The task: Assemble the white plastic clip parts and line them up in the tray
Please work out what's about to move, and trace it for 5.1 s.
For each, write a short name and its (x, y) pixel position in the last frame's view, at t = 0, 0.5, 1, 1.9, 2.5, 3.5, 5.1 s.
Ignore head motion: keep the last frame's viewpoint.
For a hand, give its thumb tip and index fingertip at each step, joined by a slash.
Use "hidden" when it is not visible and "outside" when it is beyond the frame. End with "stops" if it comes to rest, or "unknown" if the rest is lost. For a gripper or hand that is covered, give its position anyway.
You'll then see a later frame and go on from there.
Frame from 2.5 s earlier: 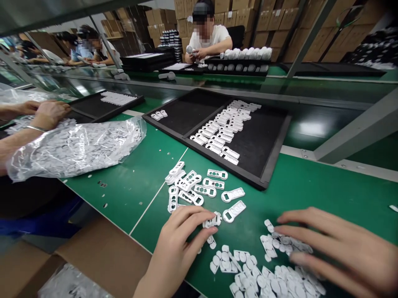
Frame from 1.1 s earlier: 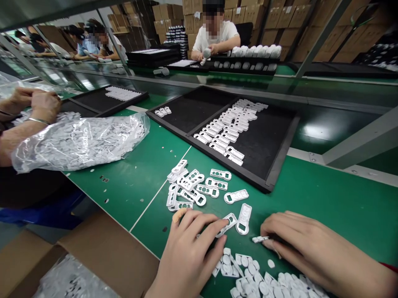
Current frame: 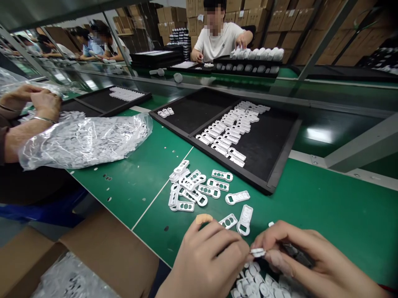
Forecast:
white plastic clip frame: (228, 222) (228, 222) (228, 222) (224, 230) (223, 230) (223, 228) hidden
white plastic button insert: (257, 252) (258, 261) (256, 258) (227, 225) (226, 227) (224, 227) hidden
left hand: (247, 249)/(247, 259) (261, 265)/(258, 258) (258, 257)/(246, 259) (225, 234)/(225, 225) (223, 237)/(226, 226) (221, 234)/(225, 232) unknown
right hand: (264, 251)/(261, 261) (258, 250)/(262, 264) (259, 254)/(258, 264) (242, 228)/(226, 230) (242, 234)/(228, 229) (239, 235)/(229, 233) (228, 167)/(228, 172)

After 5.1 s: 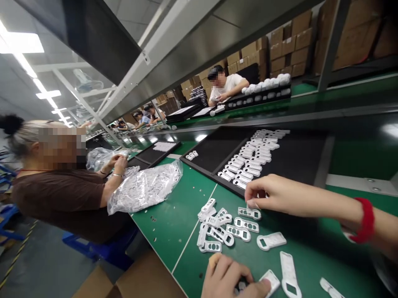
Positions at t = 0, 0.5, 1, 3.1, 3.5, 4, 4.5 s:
white plastic clip frame: (249, 213) (249, 213) (249, 213) (249, 213) (250, 217) (246, 222) (246, 218)
white plastic button insert: (251, 204) (253, 210) (248, 225) hidden hidden hidden hidden
white plastic button insert: hidden hidden hidden hidden (261, 213) (254, 213) (248, 214)
right hand: (249, 205)/(252, 210) (253, 210)/(254, 214) (252, 221)/(253, 224) outside (258, 212)/(262, 221) (247, 215)/(244, 224) (246, 211)/(238, 216)

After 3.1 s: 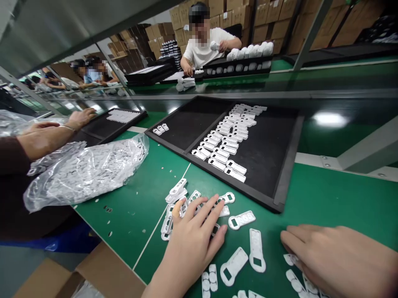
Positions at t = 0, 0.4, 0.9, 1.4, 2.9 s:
white plastic clip frame: (225, 199) (223, 201) (218, 204) (218, 202) (220, 205)
white plastic button insert: hidden (236, 198) (229, 199) (222, 200) (221, 204)
left hand: (224, 225)/(227, 205) (216, 226)/(222, 213) (211, 224)/(220, 211) (211, 223)/(220, 211) (212, 220)/(218, 206)
right hand: (307, 255)/(291, 261) (233, 198)/(236, 206) (219, 199)/(217, 208) (221, 197)/(211, 202) (233, 207)/(221, 211)

